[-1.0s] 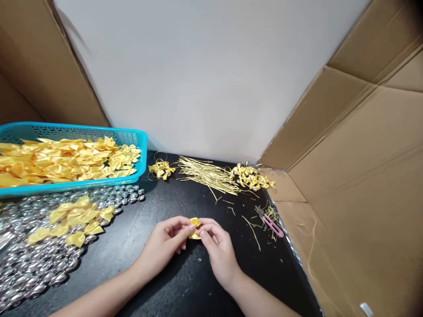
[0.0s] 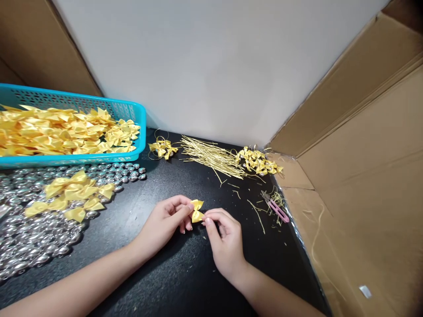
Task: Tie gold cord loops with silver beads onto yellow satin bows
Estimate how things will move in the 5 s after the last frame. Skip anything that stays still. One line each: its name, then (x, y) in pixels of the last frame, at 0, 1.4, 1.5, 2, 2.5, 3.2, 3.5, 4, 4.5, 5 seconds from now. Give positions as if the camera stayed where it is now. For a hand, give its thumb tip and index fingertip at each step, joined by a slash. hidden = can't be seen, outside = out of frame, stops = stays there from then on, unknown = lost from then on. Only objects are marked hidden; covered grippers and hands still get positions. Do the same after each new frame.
yellow satin bow: (196, 211) (201, 220) stops
left hand: (199, 203)/(196, 212) (203, 217)/(192, 222) (202, 217)/(190, 222) (200, 219)/(191, 224) (196, 221)/(190, 227) (195, 220)/(196, 203) (197, 221)/(192, 226) (197, 223)/(192, 227) (195, 225)/(193, 229) (194, 225)/(193, 230)
right hand: (208, 219)/(201, 226) (200, 230)/(199, 244) (200, 225)/(200, 240) (197, 230)/(204, 240) (200, 233)/(203, 239) stops

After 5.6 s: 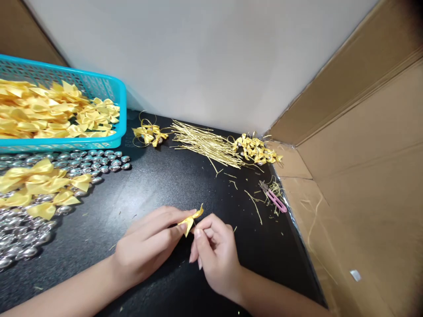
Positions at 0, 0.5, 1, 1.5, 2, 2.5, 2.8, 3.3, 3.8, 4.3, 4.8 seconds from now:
yellow satin bow: (191, 220) (191, 222) (189, 223) (191, 222) (190, 218) (192, 223) (192, 220) (188, 209) (189, 213) stops
gold cord: hidden hidden (199, 246) hidden hidden hidden (198, 241) (207, 230) (203, 233) (207, 235) (202, 186)
left hand: (182, 229)/(190, 237) (184, 221)/(184, 223) (189, 221)/(196, 213) (192, 223)/(200, 217) (189, 221)/(196, 212) (194, 222)/(200, 217) (193, 220)/(201, 213) (191, 211)/(197, 203) (191, 213)/(197, 210) (193, 214)/(197, 213) (193, 214)/(202, 200)
right hand: (193, 232)/(195, 242) (197, 228)/(194, 239) (196, 226)/(193, 238) (196, 229)/(191, 239) (195, 228)/(188, 237) (196, 228)/(191, 238) (197, 222)/(193, 226) (223, 196)/(215, 199) (184, 210)/(181, 207) (177, 196)/(183, 198) (197, 143)/(207, 147)

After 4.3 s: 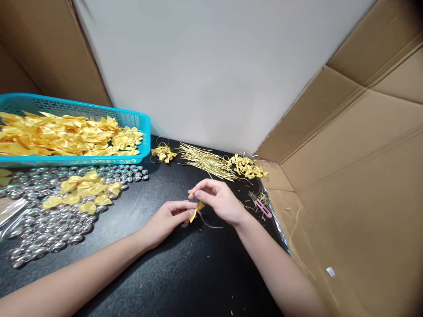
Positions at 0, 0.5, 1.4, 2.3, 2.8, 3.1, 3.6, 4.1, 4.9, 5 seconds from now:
yellow satin bow: (196, 211) (197, 213) (200, 229) (201, 221) (193, 212) (189, 213) (189, 218) (188, 217) (194, 216) (194, 216)
gold cord: (209, 225) (206, 189) (206, 199) (214, 195) (217, 198) (216, 202) (212, 219) (208, 219) (204, 210) (205, 209)
left hand: (198, 212)/(200, 214) (198, 212)/(204, 204) (203, 229)/(211, 231) (203, 225)/(207, 227) (195, 215)/(188, 218) (186, 217)/(185, 225) (123, 200)/(128, 196) (155, 176)/(151, 185) (203, 172)/(196, 170) (204, 177)/(197, 173)
right hand: (191, 192)/(193, 196) (206, 159)/(211, 162) (201, 154)/(205, 155) (228, 152)/(232, 150) (237, 168)/(238, 169) (244, 182)/(244, 184) (233, 199)/(231, 201) (227, 202)/(225, 208) (205, 187)/(208, 192) (206, 186)/(207, 191)

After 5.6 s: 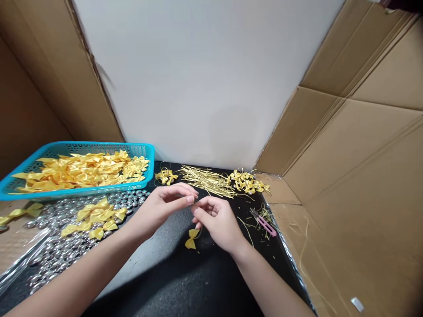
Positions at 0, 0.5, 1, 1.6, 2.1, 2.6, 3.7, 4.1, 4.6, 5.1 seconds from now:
yellow satin bow: (192, 239) (192, 222) (206, 254) (190, 237) (202, 239) (204, 249) (205, 248) (203, 245) stops
gold cord: (200, 231) (197, 200) (202, 217) (196, 218) (209, 218) (225, 223) (223, 219) (222, 220) (219, 227) (222, 232)
silver bead: (194, 200) hidden hidden hidden (204, 251) (205, 257) hidden hidden hidden (201, 248)
left hand: (194, 198)/(192, 203) (193, 164)/(187, 170) (212, 179)/(206, 184) (188, 222)/(192, 226) (206, 246)/(209, 238) (213, 261)/(214, 251) (209, 253)/(210, 256) (207, 249)/(205, 254) (203, 247)/(202, 254) (203, 244)/(207, 243)
right hand: (188, 211)/(193, 213) (216, 191)/(213, 192) (196, 181)/(193, 183) (196, 182)/(199, 184) (212, 188)/(213, 189) (239, 192)/(238, 191) (237, 189)/(237, 188) (238, 187)/(240, 189) (232, 194)/(233, 198) (238, 204)/(237, 209)

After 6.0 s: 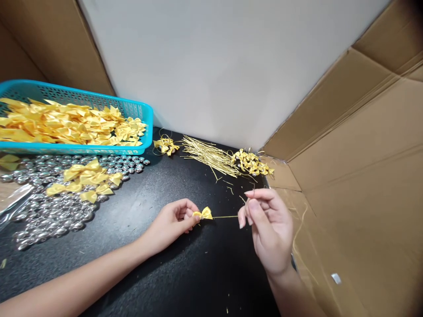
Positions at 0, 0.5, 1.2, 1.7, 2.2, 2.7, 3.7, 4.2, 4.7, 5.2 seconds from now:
left hand: (204, 217)/(198, 218) (203, 217)/(195, 223) (203, 214)/(195, 221) (203, 214)/(196, 220) (203, 214)/(196, 221) (201, 216)/(196, 223) (204, 216)/(204, 209) (202, 216)/(205, 210) stops
right hand: (250, 201)/(248, 198) (245, 202)/(243, 204) (208, 222)/(209, 229) (208, 223)/(209, 230) (209, 222)/(209, 230) stops

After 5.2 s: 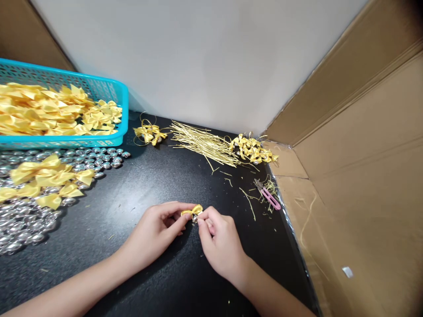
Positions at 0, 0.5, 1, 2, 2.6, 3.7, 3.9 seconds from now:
left hand: (193, 216)/(201, 210) (192, 217)/(200, 212) (193, 217)/(201, 212) (195, 219)/(202, 219) (193, 217)/(190, 217) (192, 220)/(189, 226) (190, 222)/(190, 228)
right hand: (202, 222)/(200, 230) (202, 222)/(200, 231) (202, 223)/(200, 231) (202, 222)/(197, 229) (198, 230)/(205, 240) (200, 232)/(207, 241) (201, 232)/(207, 241)

